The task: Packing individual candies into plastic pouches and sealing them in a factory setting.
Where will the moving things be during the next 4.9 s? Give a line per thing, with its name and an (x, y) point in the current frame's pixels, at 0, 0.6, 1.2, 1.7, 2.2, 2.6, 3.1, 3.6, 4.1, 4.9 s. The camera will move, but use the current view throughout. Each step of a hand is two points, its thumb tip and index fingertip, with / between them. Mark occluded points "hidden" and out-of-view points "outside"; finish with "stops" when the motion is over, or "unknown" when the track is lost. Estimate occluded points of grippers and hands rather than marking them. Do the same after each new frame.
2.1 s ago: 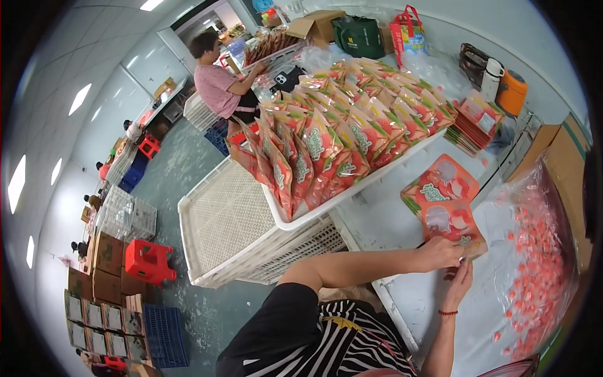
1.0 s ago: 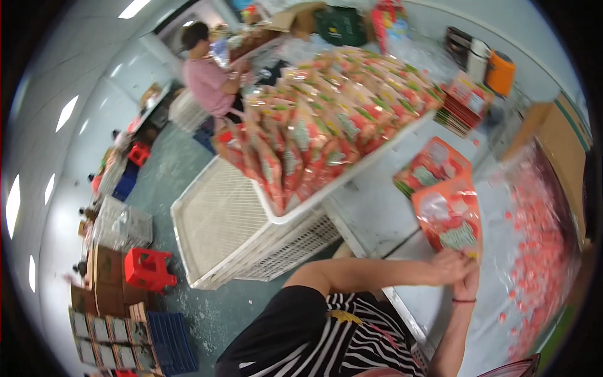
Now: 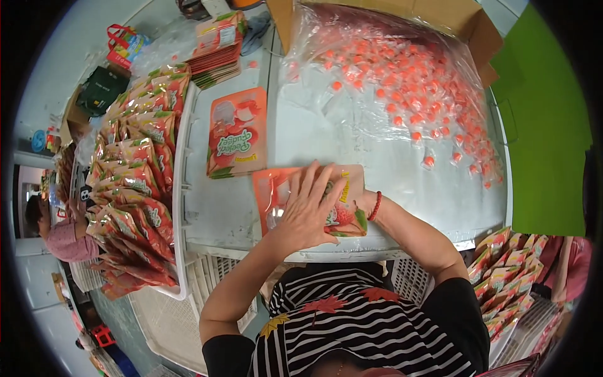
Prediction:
orange printed candy pouch: (309, 200) (280, 190) (249, 196) (240, 205) (239, 205) (242, 201) (226, 206) (232, 200) stops
bunch of wrapped orange candies: hidden (389, 110) (358, 141) (356, 152) (356, 152) (338, 165) (291, 179) stops
bunch of wrapped orange candies: hidden hidden hidden hidden hidden hidden (379, 89) (364, 124) (364, 147) (359, 147)
left hand: (336, 232)/(339, 177) (300, 205)/(286, 168) (272, 210)/(233, 180) (257, 214)/(216, 188) (255, 215)/(213, 189) (257, 211)/(215, 185) (242, 218)/(199, 195) (250, 214)/(208, 186) stops
right hand: (323, 189)/(311, 174) (372, 125)/(375, 112) (365, 137)/(361, 122) (408, 132)/(404, 126) (404, 147)/(411, 132) (316, 175)/(317, 148) (359, 93)/(368, 75) (371, 111)/(367, 100) (391, 101)/(380, 101) (341, 98)/(330, 102)

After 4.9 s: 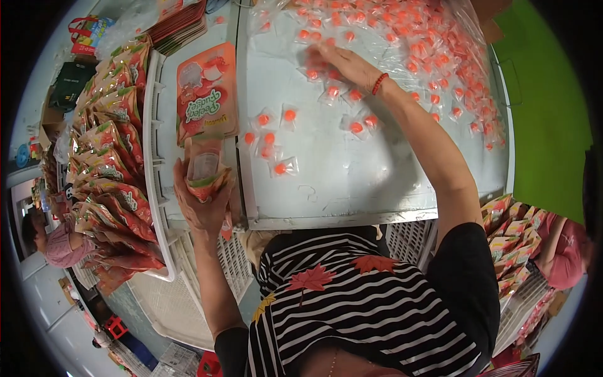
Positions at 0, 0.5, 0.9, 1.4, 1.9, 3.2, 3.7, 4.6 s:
bunch of wrapped orange candies: (345, 100) (346, 114) (346, 114) (341, 118) (305, 141) stops
bunch of wrapped orange candies: hidden hidden hidden hidden (304, 32) (304, 32) (303, 66) (303, 117)
right hand: (321, 46)/(310, 52) (430, 99)/(410, 88) (382, 132)/(384, 120) (334, 133)/(336, 96) (315, 81)/(317, 63) (355, 18)/(335, 16) (297, 87)/(293, 72) (323, 100)/(318, 81)

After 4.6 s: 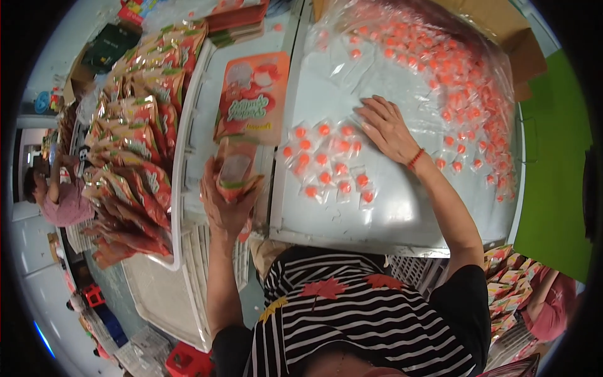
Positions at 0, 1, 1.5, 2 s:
orange printed candy pouch: (236, 174) (258, 173) (260, 175) (262, 178)
bunch of wrapped orange candies: (341, 140) (342, 143) (319, 157) (303, 158)
left hand: (253, 188)/(210, 158) (292, 186)/(264, 144) (300, 186)/(271, 144) (308, 191)/(283, 147)
right hand: (364, 129)/(362, 110) (333, 140)/(336, 135) (308, 159)/(316, 155) (300, 144)/(307, 142)

